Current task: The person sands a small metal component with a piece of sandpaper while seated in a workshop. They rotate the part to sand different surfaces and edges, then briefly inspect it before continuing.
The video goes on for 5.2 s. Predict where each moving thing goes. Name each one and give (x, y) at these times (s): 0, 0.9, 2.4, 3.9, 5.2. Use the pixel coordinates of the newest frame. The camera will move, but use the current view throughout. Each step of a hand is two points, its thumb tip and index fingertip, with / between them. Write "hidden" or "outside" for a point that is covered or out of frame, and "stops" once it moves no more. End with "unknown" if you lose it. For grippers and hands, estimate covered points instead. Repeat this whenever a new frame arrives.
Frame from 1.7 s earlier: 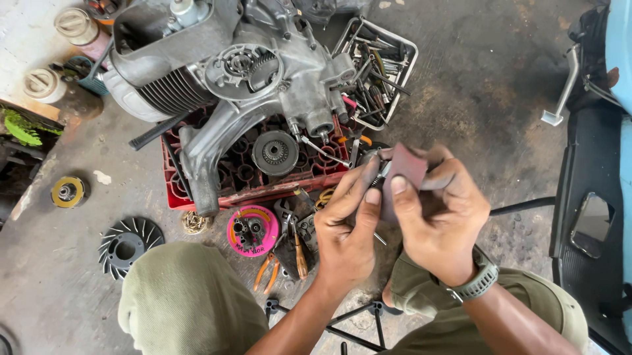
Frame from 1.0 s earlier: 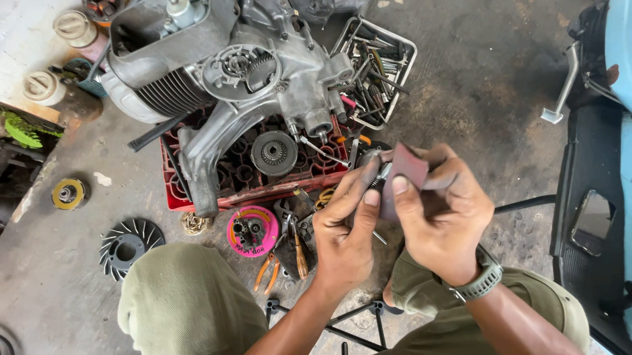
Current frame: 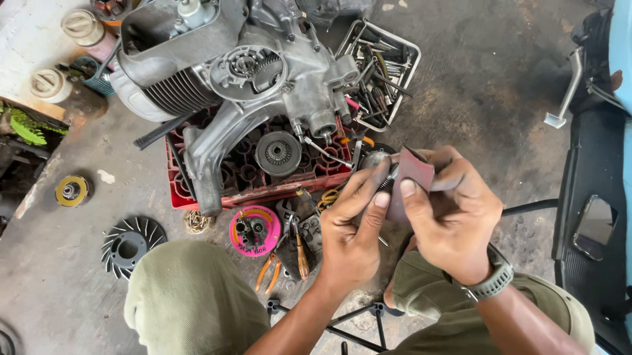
left hand: (384, 198)/(386, 163) (387, 201)/(389, 166) (387, 200)/(389, 167) (388, 200)/(394, 169) (379, 195)/(389, 176)

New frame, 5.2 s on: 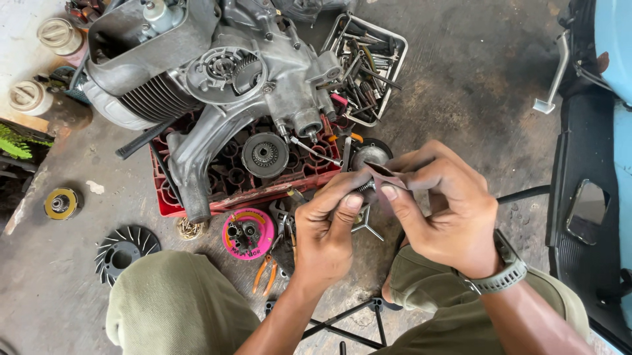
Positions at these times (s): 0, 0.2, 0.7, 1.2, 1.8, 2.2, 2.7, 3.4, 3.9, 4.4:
reddish-brown sandpaper strip: (388, 183) (389, 183) (393, 180) (397, 181) (398, 176) (394, 174) (383, 178) (375, 190) (387, 188) (392, 183)
small metal component: (367, 186) (370, 186) (373, 186) (374, 186) (372, 180) (372, 179) (364, 183) (368, 192) (371, 198) (373, 199)
right hand: (388, 185)/(409, 191) (388, 185)/(409, 191) (396, 182)/(414, 186) (397, 183)/(417, 187) (397, 180)/(418, 190) (392, 182)/(414, 186) (383, 186)/(405, 190) (379, 195)/(401, 203) (388, 194)/(407, 197) (393, 189)/(415, 194)

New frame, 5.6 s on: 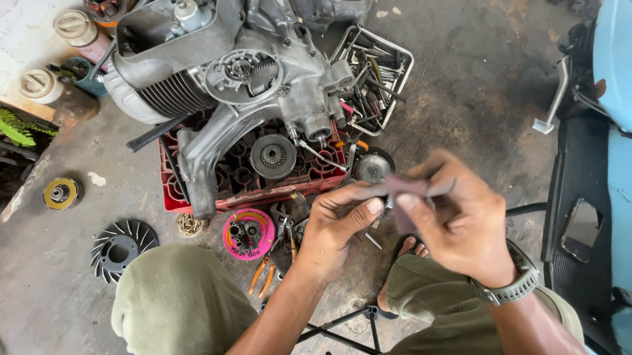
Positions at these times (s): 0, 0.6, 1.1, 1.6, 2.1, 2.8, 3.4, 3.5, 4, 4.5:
reddish-brown sandpaper strip: (406, 193) (404, 196) (411, 188) (407, 193) (406, 202) (408, 202) (431, 169) (421, 182) (435, 162) (444, 180)
left hand: (379, 205)/(386, 189) (376, 204)/(382, 187) (381, 203)/(389, 186) (381, 206)/(390, 192) (386, 210)/(398, 200) (388, 211)/(401, 202) (383, 206)/(397, 186) (380, 206)/(390, 186) (384, 206)/(398, 187) (395, 206)/(399, 192)
right hand: (405, 196)/(426, 211) (405, 199)/(426, 209) (413, 192)/(434, 194) (413, 197)/(427, 205) (405, 207)/(434, 212) (403, 209)/(433, 213) (429, 182)/(439, 175) (399, 202)/(410, 168) (425, 171)/(428, 175) (439, 200)/(432, 182)

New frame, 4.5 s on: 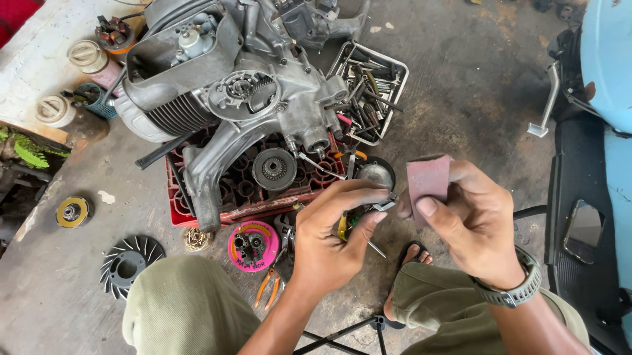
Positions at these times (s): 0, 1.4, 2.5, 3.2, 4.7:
reddish-brown sandpaper strip: (428, 184) (411, 165) (446, 186) (456, 186) (447, 189)
right hand: (423, 203)/(417, 187) (402, 208)/(408, 183) (401, 210)/(401, 207) (400, 201)/(408, 209) (393, 207)/(403, 216)

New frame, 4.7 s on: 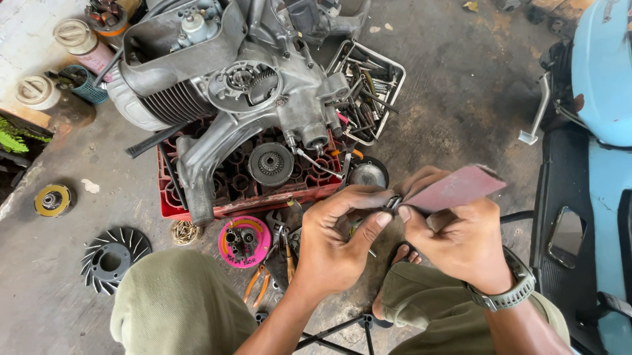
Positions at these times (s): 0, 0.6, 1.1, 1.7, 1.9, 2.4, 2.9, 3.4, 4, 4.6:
reddish-brown sandpaper strip: (455, 189) (461, 187) (457, 188) (455, 192) (461, 191) (452, 190) (468, 179) (466, 176) (483, 179) (458, 238)
right hand: (400, 205)/(410, 214) (405, 205)/(412, 202) (401, 205)/(409, 207) (402, 208)/(410, 210) (405, 208)/(414, 210) (403, 205)/(410, 212) (408, 199)/(412, 202) (407, 198)/(408, 194) (420, 189)/(424, 179) (409, 207)/(418, 203)

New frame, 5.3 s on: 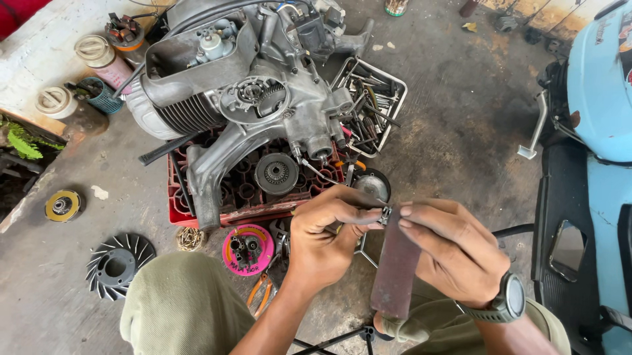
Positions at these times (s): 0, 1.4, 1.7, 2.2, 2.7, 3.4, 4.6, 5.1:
reddish-brown sandpaper strip: (397, 263) (384, 260) (416, 249) (403, 260) (405, 261) (383, 263) (401, 262) (393, 270)
small metal component: (383, 215) (384, 218) (383, 219) (385, 223) (383, 221) (383, 220) (390, 228) (387, 229)
left hand: (375, 214)/(376, 220) (373, 215)/(376, 226) (375, 222)/(375, 227) (373, 225)/(374, 230) (369, 222)/(373, 224) (373, 217)/(376, 227) (383, 228)/(381, 232) (376, 231)/(381, 231)
right hand: (400, 226)/(405, 226) (405, 228)/(407, 227) (431, 204)/(437, 213) (409, 230)/(414, 229) (409, 250)/(415, 230) (395, 251)/(393, 247) (409, 246)/(412, 234) (396, 263)/(403, 244)

